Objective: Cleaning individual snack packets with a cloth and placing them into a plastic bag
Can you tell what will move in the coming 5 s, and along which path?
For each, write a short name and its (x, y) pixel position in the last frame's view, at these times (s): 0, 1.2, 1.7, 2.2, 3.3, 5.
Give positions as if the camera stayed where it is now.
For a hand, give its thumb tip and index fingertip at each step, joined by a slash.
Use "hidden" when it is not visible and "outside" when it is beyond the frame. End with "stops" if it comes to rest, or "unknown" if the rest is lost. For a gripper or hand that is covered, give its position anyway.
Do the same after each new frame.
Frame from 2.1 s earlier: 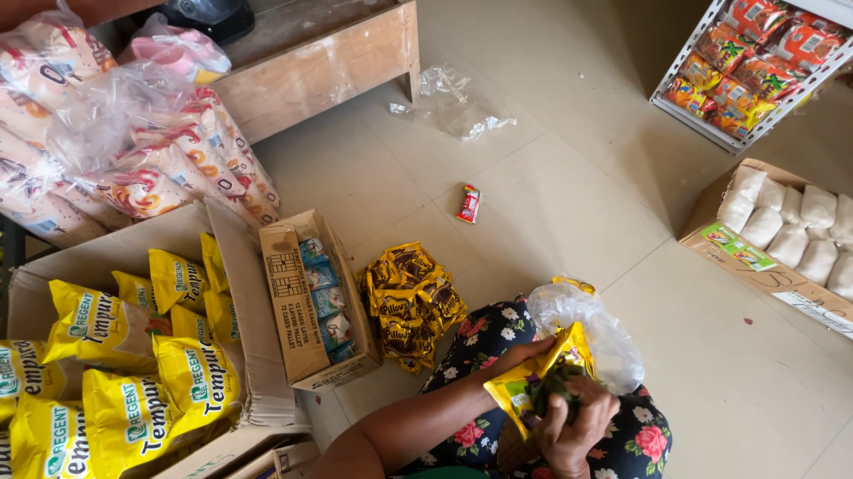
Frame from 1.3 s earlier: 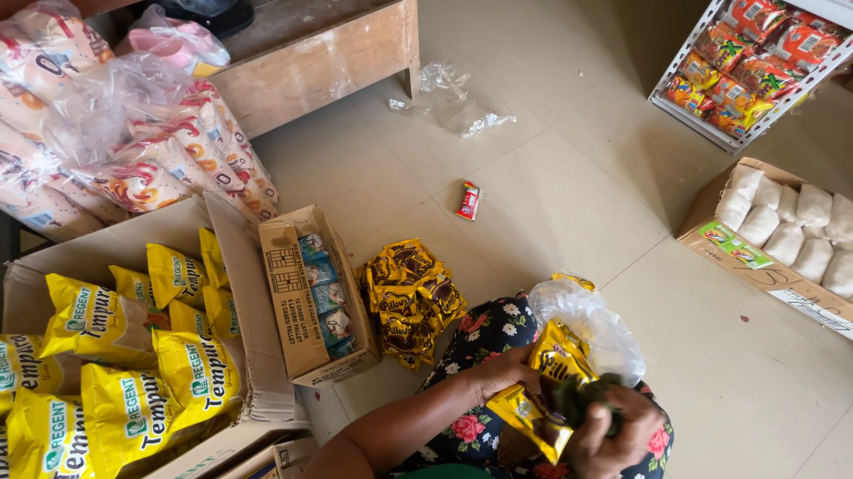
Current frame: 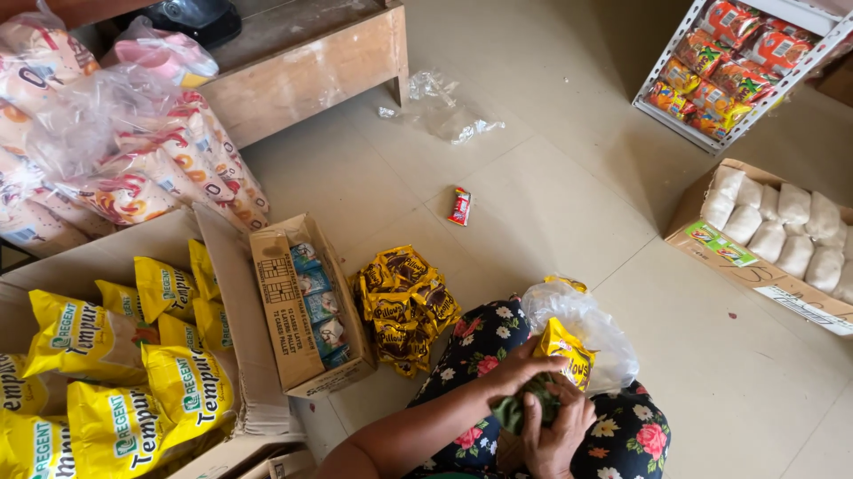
green cloth: (525, 403) (567, 402) (596, 408) (623, 413) (585, 372) hidden
yellow Pillows snack packet: (561, 358) (584, 348) (560, 324) (602, 386) (546, 417) (377, 318)
left hand: (563, 367)/(566, 348) (569, 350)/(576, 359) (542, 294)/(542, 295) (603, 387)/(616, 358) (565, 377)/(583, 401) (360, 292)/(383, 292)
right hand: (528, 392)/(551, 384) (578, 382)/(607, 374) unknown

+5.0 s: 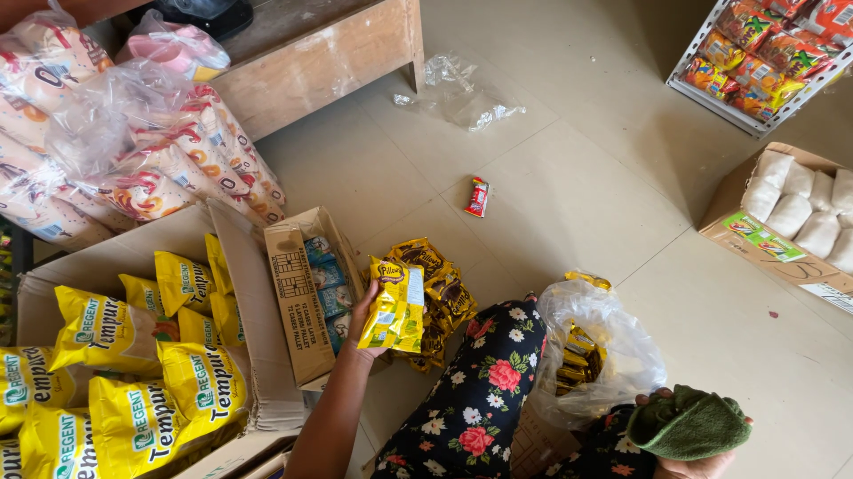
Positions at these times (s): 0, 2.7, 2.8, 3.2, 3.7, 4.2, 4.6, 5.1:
green cloth: hidden hidden (647, 409) (656, 468) (644, 468) outside outside outside
yellow Pillows snack packet: hidden hidden hidden (624, 371) (658, 337) (602, 391) (601, 391) (568, 383)
left hand: (375, 280)/(398, 280) (582, 347)/(573, 356) (586, 348)/(580, 354) (587, 375)/(584, 365) (567, 348)/(564, 358) (549, 386)/(541, 386) (566, 331)/(560, 322) (549, 307)/(536, 331)

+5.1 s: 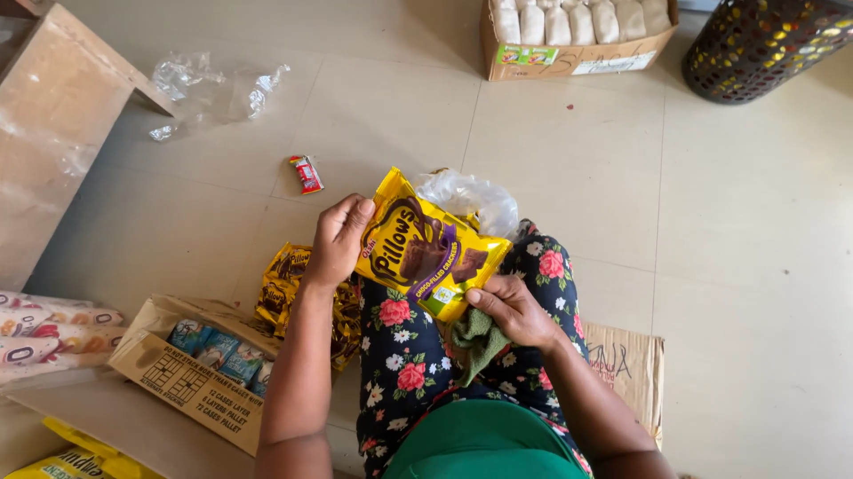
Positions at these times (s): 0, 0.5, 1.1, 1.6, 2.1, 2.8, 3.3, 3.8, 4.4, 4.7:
green cloth: (477, 342) (466, 333) (449, 325) (425, 295) (484, 266) (423, 231) (410, 291) (427, 278) (445, 247) (440, 259)
yellow Pillows snack packet: (426, 247) (426, 230) (388, 230) (392, 229) (353, 229) (417, 262) (412, 248) (417, 272) (450, 289) (440, 286)
left hand: (365, 201)/(374, 228) (375, 179)/(375, 208) (334, 187)/(341, 197) (330, 261)/(352, 266) (306, 242)/(323, 218) (407, 239)/(437, 219) (402, 266)/(416, 238) (429, 308)/(410, 219) (451, 298)/(451, 263) (439, 286)/(452, 259)
right hand: (477, 298)/(470, 314) (469, 291)/(454, 295) (435, 283)/(426, 292) (420, 254)/(405, 256) (498, 225)/(476, 222) (421, 237)/(422, 202) (407, 279)/(404, 263) (411, 261)/(411, 248) (435, 235)/(438, 238) (437, 251)/(436, 250)

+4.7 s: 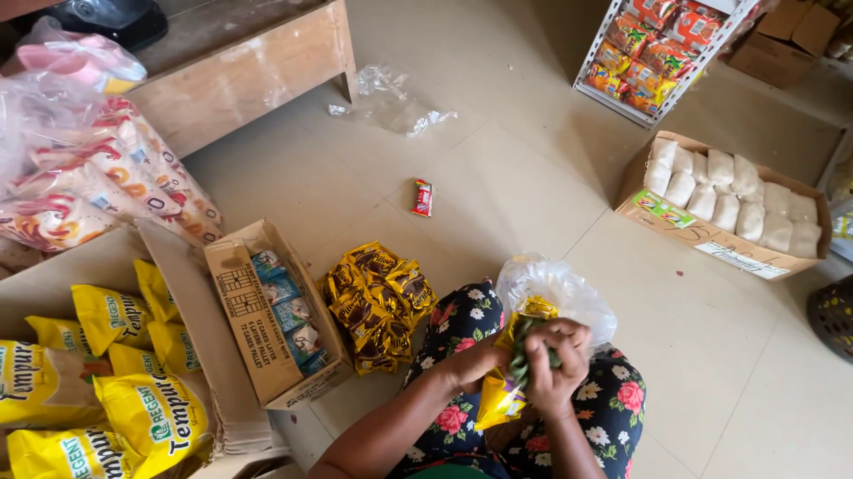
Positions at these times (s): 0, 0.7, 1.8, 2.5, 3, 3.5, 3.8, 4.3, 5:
green cloth: (529, 346) (591, 349) (530, 297) (560, 300) (565, 345) (556, 334) (556, 336) (567, 342) (547, 353)
yellow Pillows snack packet: (509, 369) (562, 336) (488, 354) (481, 330) (511, 338) (506, 355) (532, 421) (534, 398) (485, 360)
left hand: (510, 368)/(533, 352) (548, 346)/(562, 321) (483, 316)/(513, 328) (453, 305)/(485, 310) (488, 313)/(497, 293) (463, 322)/(488, 336) outside/(532, 380) (537, 452)/(546, 374) (475, 319)/(482, 327)
right hand: (531, 337)/(529, 336) (564, 382)/(570, 364) (510, 300)/(532, 283) (550, 294)/(565, 297) (590, 331)/(561, 322) (596, 332)/(565, 320) (603, 334)/(573, 321) (607, 344)/(582, 334) (566, 354)/(560, 341)

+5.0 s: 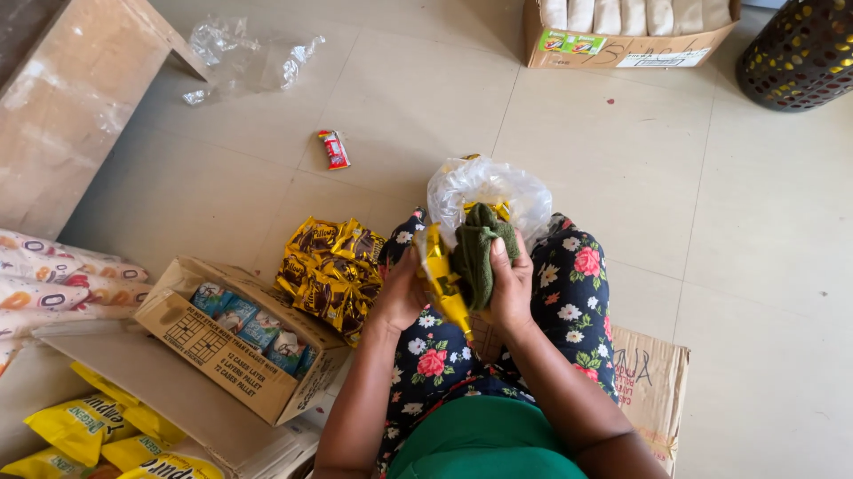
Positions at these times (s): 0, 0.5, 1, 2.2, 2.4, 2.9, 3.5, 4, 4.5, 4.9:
green cloth: (482, 250) (453, 262) (448, 310) (483, 280) (501, 249) (469, 246) (479, 263) (464, 257) (442, 273) (545, 224)
yellow Pillows snack packet: (443, 279) (446, 287) (396, 234) (413, 241) (409, 223) (408, 224) (413, 229) (455, 247) (478, 234) (372, 261)
left hand: (414, 248)/(427, 250) (420, 232)/(439, 233) (373, 236)/(407, 227) (427, 270)/(408, 230) (423, 236)/(391, 219) (420, 235)/(392, 224) (429, 249)/(399, 234) (462, 289)/(454, 270) (463, 297)/(461, 283) (366, 269)/(342, 263)
right hand: (499, 242)/(490, 232) (433, 280)/(446, 253) (436, 319)/(435, 307) (461, 272)/(465, 253) (488, 250)/(509, 220) (459, 250)/(468, 229) (473, 261)/(475, 243) (450, 266)/(463, 249) (425, 289)/(439, 264) (565, 187)/(543, 198)

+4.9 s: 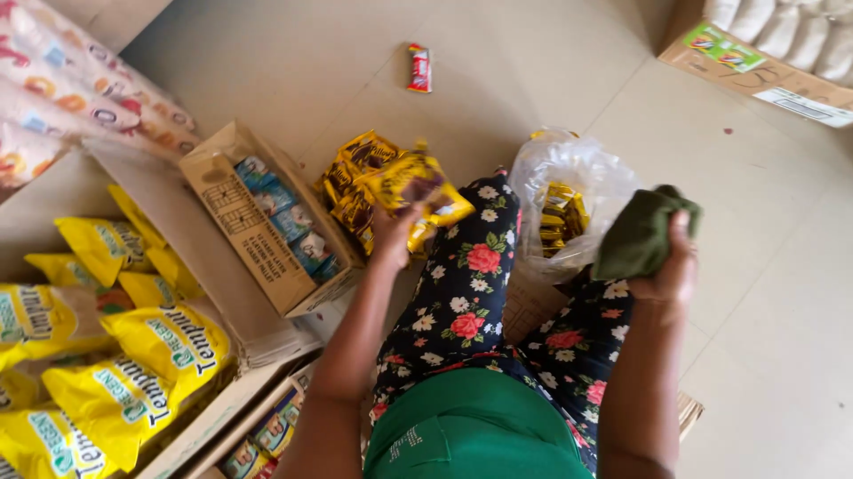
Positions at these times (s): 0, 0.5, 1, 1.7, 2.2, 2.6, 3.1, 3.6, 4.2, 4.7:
green cloth: (642, 233) (652, 235) (672, 247) (665, 236) (684, 267) (604, 291) (571, 293) (564, 283) (569, 311) (559, 304)
yellow Pillows snack packet: (414, 194) (391, 203) (409, 192) (409, 192) hidden hidden hidden hidden hidden hidden
yellow Pillows snack packet: hidden hidden hidden hidden (573, 220) (600, 176) (586, 193) (575, 192) (585, 214) (576, 207)
left hand: (428, 205)/(403, 189) (378, 219)/(346, 215) (402, 183)/(385, 165) (571, 227)/(567, 229) (560, 209)/(568, 206) (565, 146)/(549, 143) (561, 161)/(545, 160) (526, 152)/(525, 171) (540, 159)/(531, 187) (541, 158)/(517, 178)
right hand: (686, 203)/(654, 204) (699, 215)/(685, 196) (732, 249)/(696, 209) (733, 234)/(678, 209) (728, 235)/(683, 211) (629, 253)/(618, 234) (585, 251)/(577, 255) (588, 258)/(582, 271) (591, 273)/(580, 273) (574, 271)/(569, 281)

